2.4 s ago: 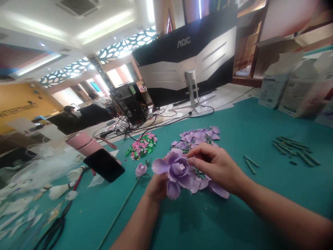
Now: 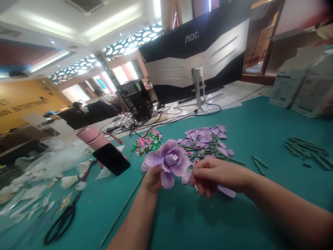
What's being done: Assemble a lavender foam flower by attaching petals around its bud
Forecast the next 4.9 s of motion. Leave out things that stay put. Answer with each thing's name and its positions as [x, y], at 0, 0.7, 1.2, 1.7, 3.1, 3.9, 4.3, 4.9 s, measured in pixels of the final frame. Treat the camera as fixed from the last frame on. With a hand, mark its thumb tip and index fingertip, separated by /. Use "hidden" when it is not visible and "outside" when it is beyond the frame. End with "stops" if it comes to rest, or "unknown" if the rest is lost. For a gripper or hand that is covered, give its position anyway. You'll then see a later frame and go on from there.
large lavender foam flower: [171, 160] [173, 161] [177, 158] [176, 156] [173, 152] [174, 170] [181, 188] [190, 161]
left hand: [166, 164]/[168, 151] [167, 164]/[169, 150] [171, 163]/[168, 153] [172, 163]/[167, 155] [170, 159]/[165, 152] [162, 177]/[164, 166] [159, 193]/[167, 177] [144, 161]/[146, 161]
right hand: [189, 172]/[192, 185] [184, 177]/[184, 191] [180, 178]/[180, 192] [180, 188]/[185, 206] [195, 167]/[185, 157] [191, 148]/[176, 155] [188, 166]/[174, 175] [196, 144]/[186, 148]

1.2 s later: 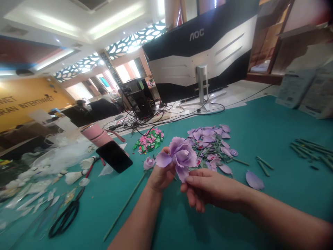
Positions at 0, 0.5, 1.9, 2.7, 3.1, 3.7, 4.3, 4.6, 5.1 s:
large lavender foam flower: [180, 156] [179, 155] [176, 151] [178, 168] [184, 187] [193, 160] stops
long green stem with lavender bud: [137, 187] [137, 187] [137, 187] [137, 187] [137, 187] [137, 187] [140, 183] [141, 186] [150, 197]
left hand: [174, 162]/[171, 152] [175, 161]/[170, 154] [173, 158]/[168, 151] [166, 175]/[167, 165] [162, 191]/[171, 175] [147, 159]/[148, 160] [157, 163]/[154, 164] [166, 164]/[160, 167] [178, 173]/[176, 178]
right hand: [183, 177]/[183, 191] [183, 186]/[188, 205] [199, 166]/[189, 156] [194, 147]/[179, 154] [191, 165]/[177, 174] [199, 143]/[189, 147] [200, 141]/[193, 146] [196, 142]/[194, 145] [192, 148]/[190, 147]

